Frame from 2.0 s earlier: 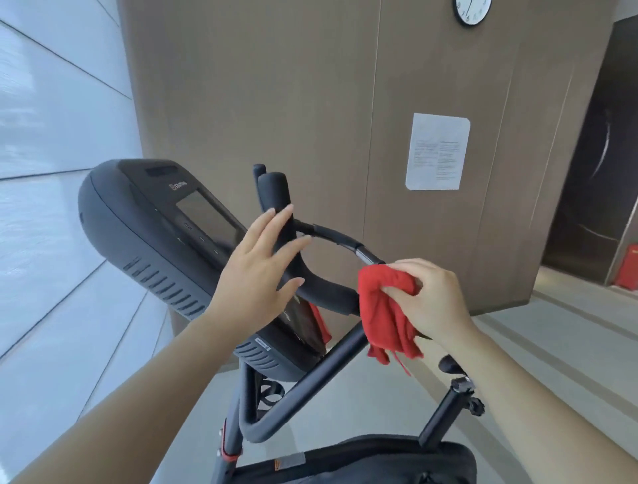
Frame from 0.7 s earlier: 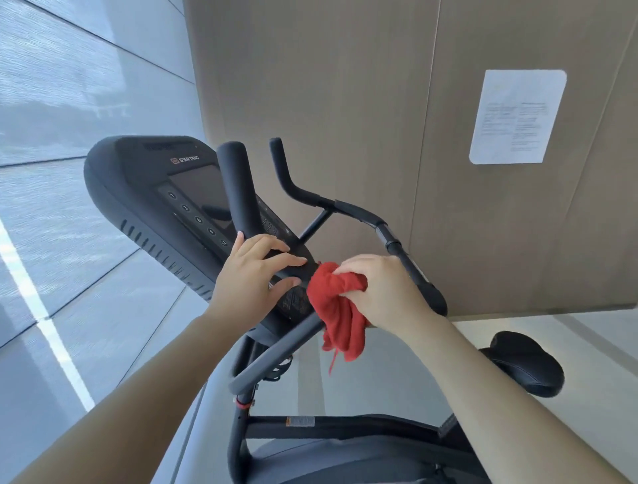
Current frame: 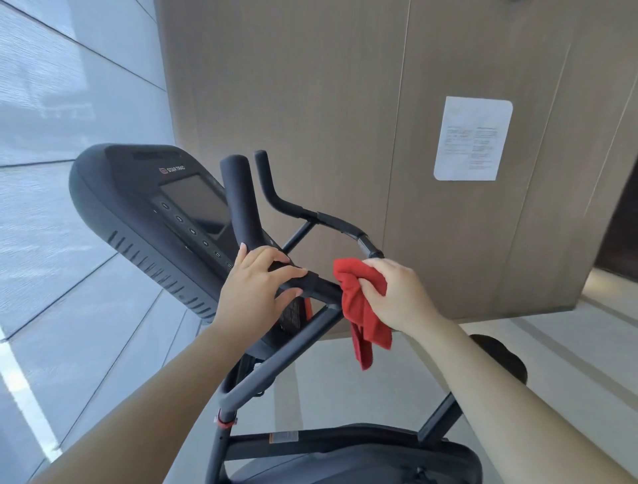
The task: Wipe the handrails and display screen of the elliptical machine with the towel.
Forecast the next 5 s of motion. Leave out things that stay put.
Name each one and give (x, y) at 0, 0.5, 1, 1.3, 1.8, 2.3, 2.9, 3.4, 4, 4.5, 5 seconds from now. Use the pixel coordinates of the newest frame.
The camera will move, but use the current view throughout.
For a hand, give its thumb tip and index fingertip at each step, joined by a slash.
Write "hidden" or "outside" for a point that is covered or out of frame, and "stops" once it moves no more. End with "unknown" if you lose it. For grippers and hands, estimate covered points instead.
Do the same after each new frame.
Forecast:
red towel: (361, 304) (343, 307) (332, 307) (376, 280) (390, 280) (382, 304) (406, 310) (394, 309) (379, 316) (374, 323) (384, 315)
left hand: (295, 292)/(300, 272) (296, 291)/(299, 271) (298, 292)/(299, 272) (300, 291)/(301, 272) (327, 287)/(316, 277) (343, 300)/(338, 288) (345, 301)/(341, 288) (345, 302)/(342, 286) (332, 306)/(338, 282) (335, 318)/(338, 283) (324, 309)/(322, 262)
right hand: (361, 280)/(356, 267) (346, 296)/(336, 279) (339, 293)/(328, 278) (377, 267)/(373, 250) (388, 276)/(373, 248) (383, 297)/(368, 282) (402, 301)/(394, 294) (390, 298)/(382, 292) (386, 330)/(379, 311) (378, 323)/(373, 307) (373, 296)/(367, 284)

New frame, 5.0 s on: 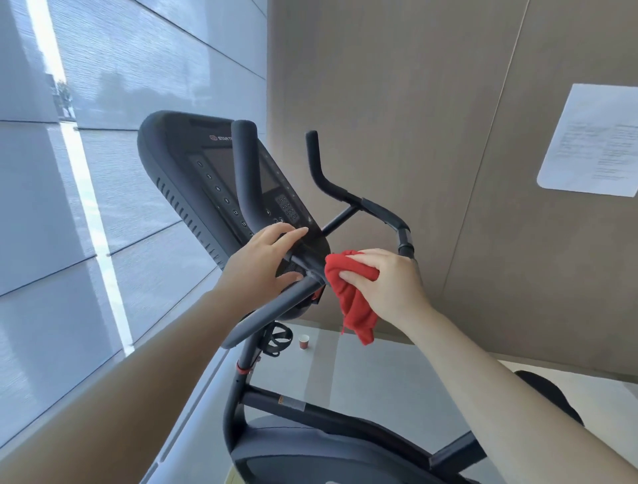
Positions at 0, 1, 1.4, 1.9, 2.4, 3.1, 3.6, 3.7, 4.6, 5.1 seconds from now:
red towel: (350, 291) (311, 277) (307, 274) (306, 264) (321, 254) (348, 273) (360, 280) (360, 278) (400, 291) (388, 287)
left hand: (298, 274)/(305, 229) (302, 263)/(317, 229) (264, 248)/(275, 228) (270, 247)/(277, 227) (266, 248)/(275, 228) (323, 270)/(314, 255) (338, 273)/(320, 257) (342, 270)/(322, 254) (321, 263)/(306, 245) (322, 263)/(308, 246)
right hand: (341, 270)/(341, 259) (304, 264)/(300, 250) (302, 254)/(299, 237) (300, 235)/(298, 231) (313, 234)/(309, 219) (347, 256)/(348, 248) (345, 267)/(336, 250) (342, 266)/(335, 254) (391, 280)/(380, 269) (379, 272)/(368, 263)

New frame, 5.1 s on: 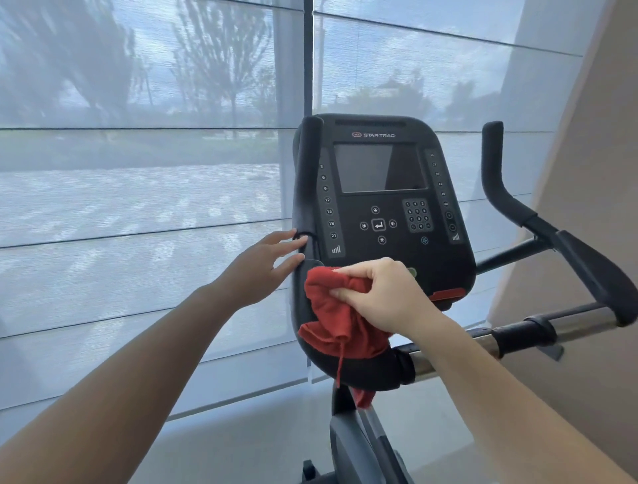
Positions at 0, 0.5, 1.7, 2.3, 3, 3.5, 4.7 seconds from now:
red towel: (338, 316) (367, 274) (302, 223) (295, 219) (289, 208) (302, 230) (295, 313)
left hand: (300, 255)/(309, 237) (298, 258)/(306, 234) (288, 223)/(293, 202) (290, 155)/(301, 125) (291, 170)/(300, 132) (290, 200)/(301, 166) (284, 262)/(314, 260)
right hand: (329, 291)/(324, 275) (359, 242)/(360, 236) (302, 212)/(297, 196) (287, 208)/(295, 197) (281, 202)/(294, 187) (304, 214)/(302, 193) (273, 306)/(319, 276)

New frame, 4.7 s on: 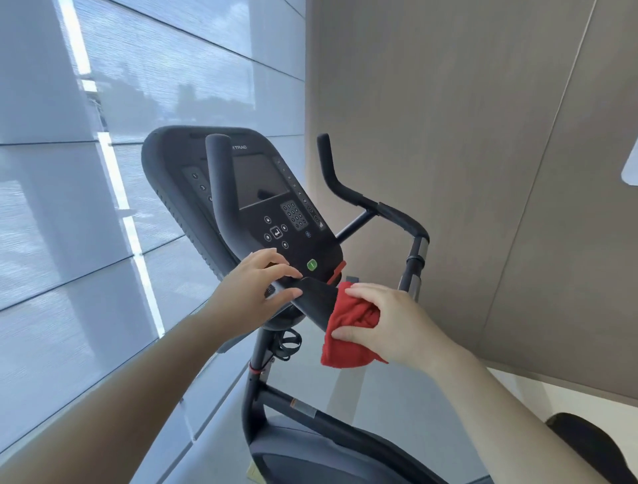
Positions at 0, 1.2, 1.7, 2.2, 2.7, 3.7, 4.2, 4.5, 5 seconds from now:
red towel: (349, 324) (311, 304) (326, 317) (324, 322) (333, 330) (335, 292) (345, 313) (339, 324) (352, 310)
left hand: (301, 290)/(301, 279) (277, 285)/(284, 269) (280, 283)/(288, 268) (280, 284)/(287, 269) (280, 285)/(287, 268) (280, 292)/(285, 274) (297, 314)/(296, 282) (296, 330)/(299, 286) (291, 333)/(305, 289)
right hand: (331, 330)/(339, 285) (308, 307)/(311, 285) (323, 326)/(327, 298) (323, 333)/(327, 302) (328, 344)/(330, 314) (336, 292)/(342, 267) (335, 328)/(333, 301) (340, 347)/(329, 321) (341, 324)/(342, 299)

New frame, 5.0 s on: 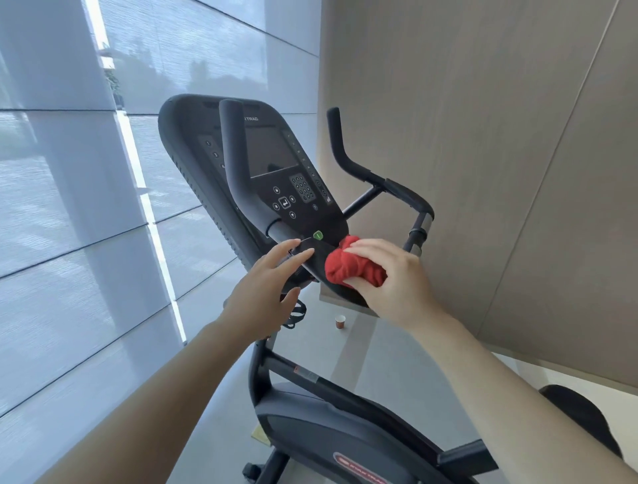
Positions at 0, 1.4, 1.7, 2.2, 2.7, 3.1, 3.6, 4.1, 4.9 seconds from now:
red towel: (351, 264) (388, 260) (370, 249) (383, 261) (394, 282) (400, 288) (426, 240) (415, 269) (425, 275)
left hand: (295, 287)/(309, 247) (352, 281)/(329, 253) (350, 282)/(328, 255) (350, 282)/(328, 255) (358, 289)/(341, 263) (369, 298)/(356, 272) (400, 289)/(390, 268) (400, 285)/(390, 271) (404, 282)/(391, 269)
right hand: (340, 276)/(342, 255) (387, 273)/(379, 263) (367, 259)/(360, 249) (382, 271)/(376, 263) (395, 302)/(387, 288) (404, 300)/(398, 282) (424, 246)/(421, 238) (418, 277)/(411, 269) (428, 278)/(412, 264)

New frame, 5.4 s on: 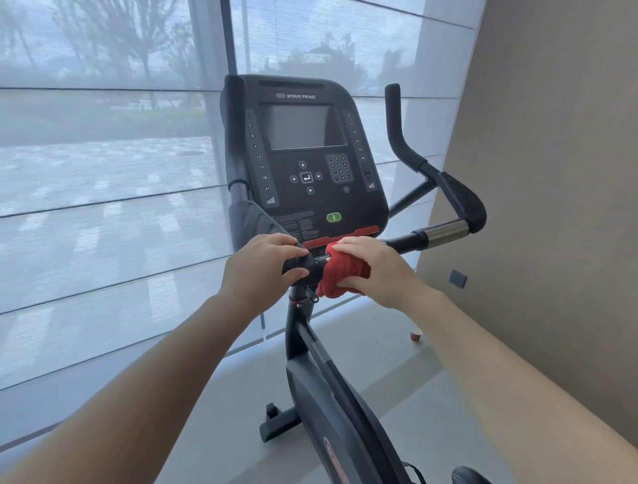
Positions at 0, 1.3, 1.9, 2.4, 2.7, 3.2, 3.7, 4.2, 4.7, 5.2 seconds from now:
red towel: (341, 268) (346, 270) (395, 258) (336, 267) (365, 263) (302, 266) (359, 262) (386, 254) (404, 250) (436, 238)
left hand: (306, 263)/(309, 247) (307, 265)/(309, 249) (313, 281)/(308, 254) (316, 271)/(303, 244) (312, 276)/(304, 242) (278, 282)/(269, 246) (309, 278)/(306, 251) (352, 263)/(353, 250) (381, 258)/(378, 237) (386, 266)/(376, 244)
right hand: (341, 283)/(335, 246) (348, 283)/(337, 247) (397, 254)/(389, 250) (330, 264)/(330, 251) (366, 266)/(357, 249) (297, 262)/(293, 246) (360, 287)/(355, 255) (388, 272)/(389, 239) (408, 263)/(402, 241) (435, 233)/(442, 235)

